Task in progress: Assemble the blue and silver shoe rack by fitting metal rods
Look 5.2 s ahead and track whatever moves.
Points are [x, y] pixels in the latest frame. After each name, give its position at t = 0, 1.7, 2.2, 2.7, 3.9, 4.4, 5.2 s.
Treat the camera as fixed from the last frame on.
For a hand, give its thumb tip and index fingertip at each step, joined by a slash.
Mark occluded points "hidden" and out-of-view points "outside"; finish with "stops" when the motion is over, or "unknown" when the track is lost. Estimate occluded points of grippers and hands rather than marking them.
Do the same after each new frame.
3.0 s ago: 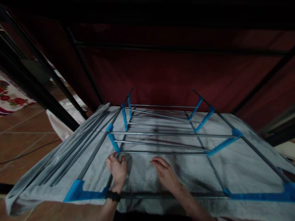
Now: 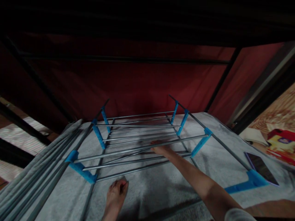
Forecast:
blue and silver shoe rack frame: [141, 150] [144, 141] hidden hidden [144, 142] stops
silver metal rod: [138, 126] [136, 122] [137, 121] [137, 121] [134, 122] stops
left hand: [125, 185]/[126, 187] [176, 121]/[177, 121] [176, 118]/[180, 117] [185, 116]/[186, 115] [183, 115]/[184, 115] [183, 115]/[183, 116] [182, 116]/[183, 118]
right hand: [151, 150]/[150, 150] [186, 115]/[183, 115] unknown

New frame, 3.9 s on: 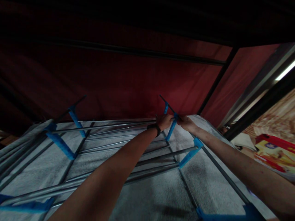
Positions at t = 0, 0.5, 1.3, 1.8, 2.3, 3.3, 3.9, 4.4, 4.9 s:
blue and silver shoe rack frame: [125, 150] [126, 151] [124, 153] [126, 158] [128, 163] [123, 163] stops
silver metal rod: [107, 182] [107, 182] [107, 182] [107, 182] [107, 182] [107, 182] [111, 184] [109, 189] [113, 182]
left hand: [172, 120]/[174, 119] [172, 120]/[173, 121] [172, 121]/[173, 123] [158, 122]/[159, 116] [67, 164]/[80, 154] [102, 202]/[110, 188] [133, 178]/[137, 168] [145, 171]/[150, 164] [171, 162]/[176, 157]

